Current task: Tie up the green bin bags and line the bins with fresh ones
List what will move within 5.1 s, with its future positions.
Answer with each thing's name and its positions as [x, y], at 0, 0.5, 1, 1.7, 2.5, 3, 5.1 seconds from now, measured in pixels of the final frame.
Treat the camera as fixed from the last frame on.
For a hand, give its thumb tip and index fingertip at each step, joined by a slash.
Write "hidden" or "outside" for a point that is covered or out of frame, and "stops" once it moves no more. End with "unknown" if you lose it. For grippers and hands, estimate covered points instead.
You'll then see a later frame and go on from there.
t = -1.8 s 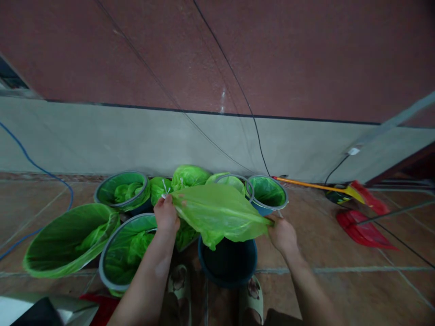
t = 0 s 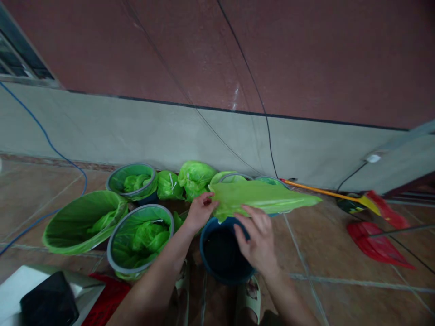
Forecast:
green plastic bin bag: [255, 197] [255, 200] [257, 213] [273, 226] stops
left hand: [219, 204]/[216, 196] [225, 210]/[226, 206] [230, 225]/[239, 208] [213, 218]/[219, 219] [201, 206]/[202, 207] [199, 206]/[200, 204] [195, 212]/[202, 201]
right hand: [246, 225]/[242, 213] [228, 226]/[223, 218] [237, 220]/[235, 218] [336, 214]/[341, 219] [345, 221]/[350, 227] [341, 221]/[348, 232] unknown

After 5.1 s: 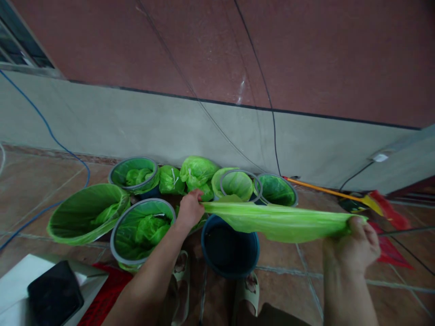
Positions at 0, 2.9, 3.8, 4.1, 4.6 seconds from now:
green plastic bin bag: [280, 222] [230, 227] [228, 239] [227, 233] [233, 221]
left hand: [198, 207]/[205, 196] [186, 188]/[186, 186] [181, 196]/[177, 176] [180, 199]/[180, 196] [179, 185]/[176, 187]

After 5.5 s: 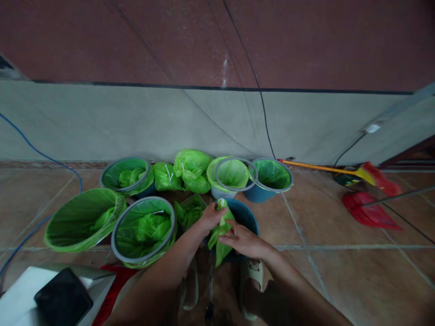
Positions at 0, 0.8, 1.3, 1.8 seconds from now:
green plastic bin bag: [221, 231] [235, 233] [239, 241] [232, 232]
left hand: [227, 208]/[224, 209] [204, 210]/[208, 211] [224, 216]/[222, 197] unknown
right hand: [220, 238]/[221, 225] [252, 241]/[246, 237] [239, 222]/[238, 223] [250, 215]/[250, 219]

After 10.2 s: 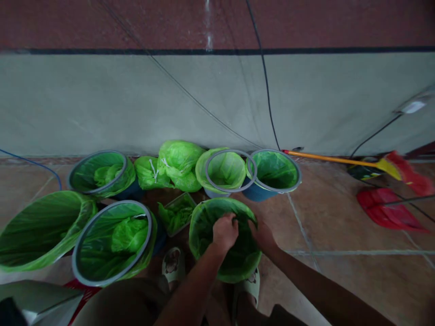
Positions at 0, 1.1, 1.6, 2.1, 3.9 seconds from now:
grey bin rim ring: [231, 170] [231, 170] [231, 170] [231, 170] [230, 180]
left hand: [232, 221]/[232, 217] [231, 219]/[231, 223] [201, 198]/[204, 201] [204, 213]/[204, 211] [200, 213]/[203, 204]
right hand: [251, 219]/[254, 213] [241, 212]/[240, 211] [218, 201]/[215, 202] [224, 209]/[221, 205] [252, 196]/[252, 199]

